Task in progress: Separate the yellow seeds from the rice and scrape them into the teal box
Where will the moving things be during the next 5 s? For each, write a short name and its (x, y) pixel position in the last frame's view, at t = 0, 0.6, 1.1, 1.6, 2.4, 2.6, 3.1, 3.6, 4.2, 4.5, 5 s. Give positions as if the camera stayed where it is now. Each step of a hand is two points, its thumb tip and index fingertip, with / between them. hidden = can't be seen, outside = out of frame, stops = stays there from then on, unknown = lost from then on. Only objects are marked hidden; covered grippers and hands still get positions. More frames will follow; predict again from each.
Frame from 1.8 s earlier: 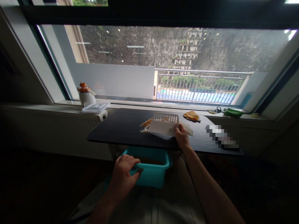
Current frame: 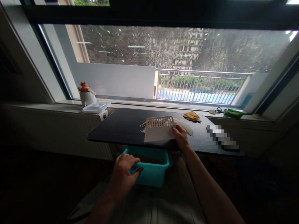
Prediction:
white slotted plastic scraper: (160, 129) (166, 125) (164, 125) (160, 125) (171, 121) (169, 123) (172, 123) (171, 124) (171, 122) stops
right hand: (173, 126)/(171, 126) (175, 125)/(174, 125) (174, 125)/(173, 125) (170, 126)/(170, 125) (178, 124)/(179, 124) (177, 125)/(178, 124) (181, 125)/(181, 125) (182, 126)/(181, 125) (181, 125)/(180, 124) stops

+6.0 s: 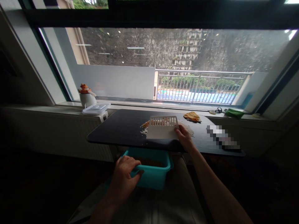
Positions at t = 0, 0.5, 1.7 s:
white slotted plastic scraper: (163, 128) (159, 132) (171, 124)
right hand: (174, 128)/(173, 127) (172, 130)/(170, 129) (182, 125)/(181, 124)

